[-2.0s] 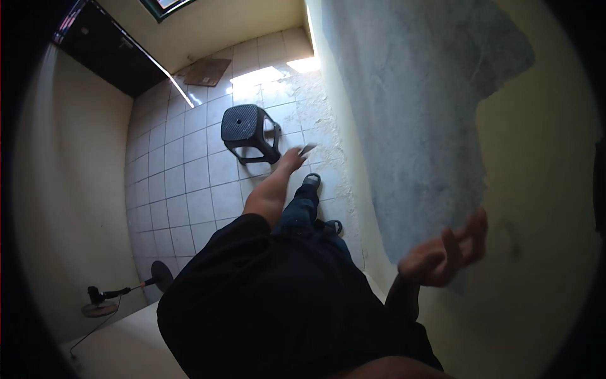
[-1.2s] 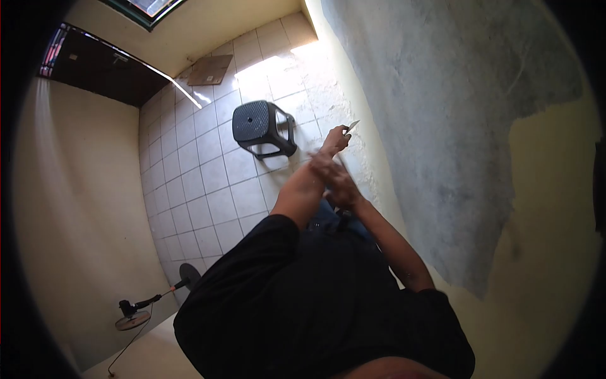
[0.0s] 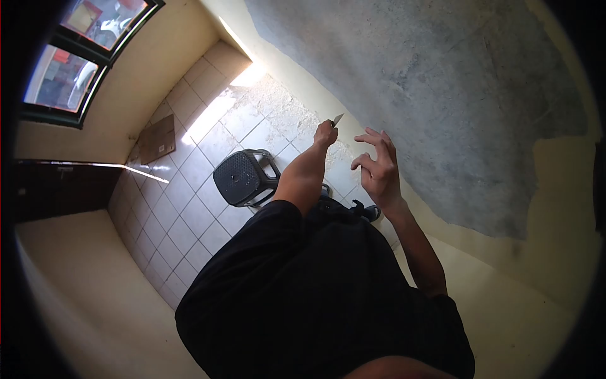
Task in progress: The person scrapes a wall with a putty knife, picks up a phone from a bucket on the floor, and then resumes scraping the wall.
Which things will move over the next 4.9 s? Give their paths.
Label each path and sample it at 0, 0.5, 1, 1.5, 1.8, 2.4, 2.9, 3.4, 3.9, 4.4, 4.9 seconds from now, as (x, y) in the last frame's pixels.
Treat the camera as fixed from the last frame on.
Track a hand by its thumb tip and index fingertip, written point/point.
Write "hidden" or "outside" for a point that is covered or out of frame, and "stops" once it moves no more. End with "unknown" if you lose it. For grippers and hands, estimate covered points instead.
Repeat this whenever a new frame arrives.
metal putty knife with wooden handle: (336, 120) (343, 130) (328, 140) (348, 132) (416, 168) hidden hidden hidden (405, 156) (493, 198) (532, 179)
left hand: (335, 129)/(333, 126) (342, 132)/(344, 132) (322, 139)/(321, 140) (336, 139)/(343, 133) (380, 187)/(420, 167) (394, 241)/(432, 243) (404, 266)/(439, 286) (416, 256)/(448, 277) (418, 159)/(423, 151) (435, 165)/(435, 158) (360, 134)/(364, 134)
right hand: (368, 160)/(356, 159) (347, 153)/(347, 136) (366, 159)/(375, 151) (360, 171)/(367, 161) (406, 182)/(401, 187) (418, 190)/(411, 187) (426, 205)/(420, 202) (414, 195)/(413, 194) (414, 186)/(412, 173) (480, 218)/(498, 210) (513, 194)/(534, 188)

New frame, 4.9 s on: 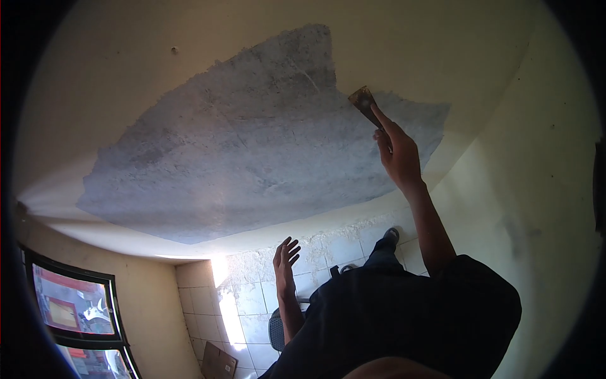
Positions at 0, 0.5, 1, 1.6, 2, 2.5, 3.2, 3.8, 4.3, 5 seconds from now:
metal putty knife with wooden handle: (367, 107) (356, 116) (355, 113) (351, 130) (395, 156) (396, 121) (393, 123) (395, 108) (408, 92) (351, 192)
left hand: (284, 245)/(291, 238) (310, 224)/(312, 216) (317, 239)/(317, 230) (327, 234)/(327, 224) (322, 236)/(322, 227) (348, 223)/(348, 209) (344, 226)/(344, 214) (337, 235)/(337, 225) (332, 237)/(332, 225) (350, 226)/(333, 198)
right hand: (377, 134)/(375, 108) (349, 138)/(360, 107) (349, 131)/(358, 100) (346, 147)/(352, 119) (391, 172)/(397, 151) (392, 136)/(399, 115) (388, 139)/(395, 116) (389, 123)/(397, 103) (396, 110)/(408, 89) (353, 208)/(357, 186)

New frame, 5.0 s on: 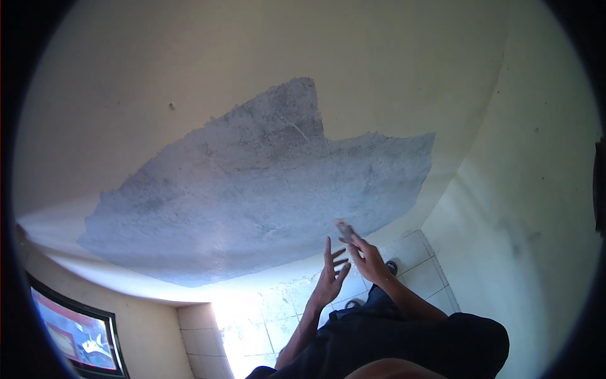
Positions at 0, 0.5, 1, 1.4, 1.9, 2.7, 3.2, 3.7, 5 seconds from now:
metal putty knife with wooden handle: (347, 232) (298, 274) (249, 241) (206, 166) (205, 155) (204, 150) (207, 157) (203, 150) (213, 152)
left hand: (348, 264)/(330, 239) (301, 282)/(310, 277) (259, 252)/(242, 234) (215, 179)/(201, 157) (218, 170)/(208, 149) (217, 166)/(207, 145) (221, 169)/(210, 150) (215, 161)/(207, 142) (230, 165)/(208, 142)
right hand: (349, 246)/(352, 225) (391, 234)/(378, 230) (394, 268)/(393, 258) (390, 269)/(389, 258) (383, 274)/(381, 264) (377, 277)/(373, 267) (372, 282)/(368, 272) (368, 283)/(364, 273) (314, 232)/(303, 226)

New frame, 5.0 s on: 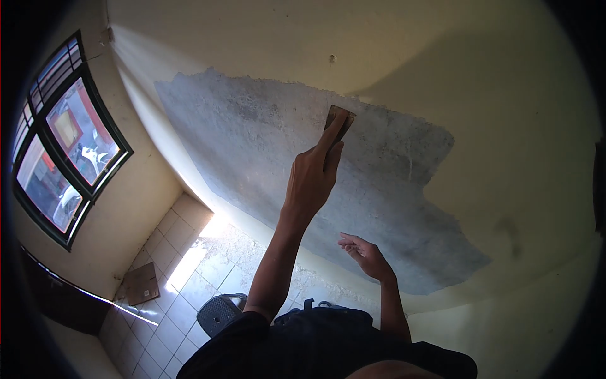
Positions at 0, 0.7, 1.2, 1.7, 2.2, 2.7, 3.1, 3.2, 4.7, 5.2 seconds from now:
metal putty knife with wooden handle: (337, 124) (341, 113) (342, 118) (346, 108) (328, 117) (325, 120) (330, 120) (327, 124) (335, 116) (321, 122)
left hand: (341, 146)/(341, 113) (344, 135)/(345, 108) (344, 141)/(344, 109) (350, 132)/(347, 101) (332, 141)/(329, 113) (331, 143)/(327, 115) (335, 138)/(333, 110) (333, 142)/(332, 113) (340, 136)/(339, 112) (327, 139)/(325, 114)
right hand: (347, 248)/(343, 235) (343, 248)/(338, 238) (334, 254)/(328, 244) (343, 253)/(340, 243) (344, 255)/(342, 244) (340, 255)/(337, 244) (331, 262)/(327, 250) unknown

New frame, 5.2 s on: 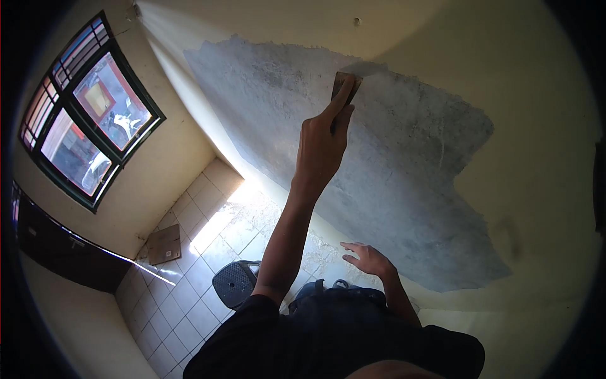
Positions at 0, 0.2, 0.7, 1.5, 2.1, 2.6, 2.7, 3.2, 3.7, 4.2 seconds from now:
metal putty knife with wooden handle: (345, 90) (332, 93) (319, 91) (293, 78) (309, 55) (293, 73) (298, 61) (282, 58) (274, 71) (292, 89)
left hand: (350, 109)/(350, 82) (338, 112)/(338, 86) (323, 109)/(314, 91) (301, 86)/(292, 82) (314, 72)/(306, 65) (299, 85)/(290, 82) (301, 77)/(293, 72) (288, 67)/(281, 64) (281, 80)/(273, 74) (296, 102)/(290, 96)
right hand: (344, 257)/(343, 242) (348, 255)/(348, 241) (364, 253)/(365, 239) (348, 236)/(350, 224) (342, 234)/(343, 222) (347, 238)/(349, 227) (346, 242)/(348, 231) (334, 240)/(335, 229) (330, 239)/(332, 227) (329, 244)/(333, 232)

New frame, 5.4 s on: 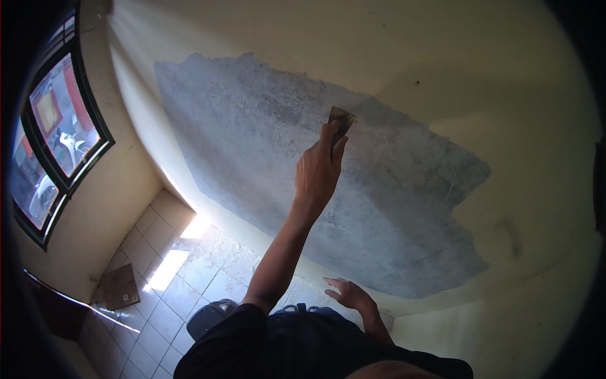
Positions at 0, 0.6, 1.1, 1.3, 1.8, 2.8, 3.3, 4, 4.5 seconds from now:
metal putty knife with wooden handle: (339, 125) (299, 213) (226, 262) (259, 234) (342, 257) (500, 196) (503, 193) (486, 178) (487, 187)
left hand: (344, 135)/(335, 126) (300, 226)/(298, 208) (227, 270)/(225, 264) (259, 246)/(263, 243) (320, 254)/(320, 254) (342, 254)/(345, 259) (344, 242)/(348, 247) (351, 246)/(353, 247) (344, 247)/(348, 244)
right hand: (325, 292)/(325, 279) (318, 298)/(316, 284) (318, 296)/(316, 283) (289, 278)/(292, 251) (374, 257)/(365, 257) (544, 216)/(527, 225) (546, 219)/(527, 228) (531, 197)/(515, 208) (527, 212)/(510, 219)

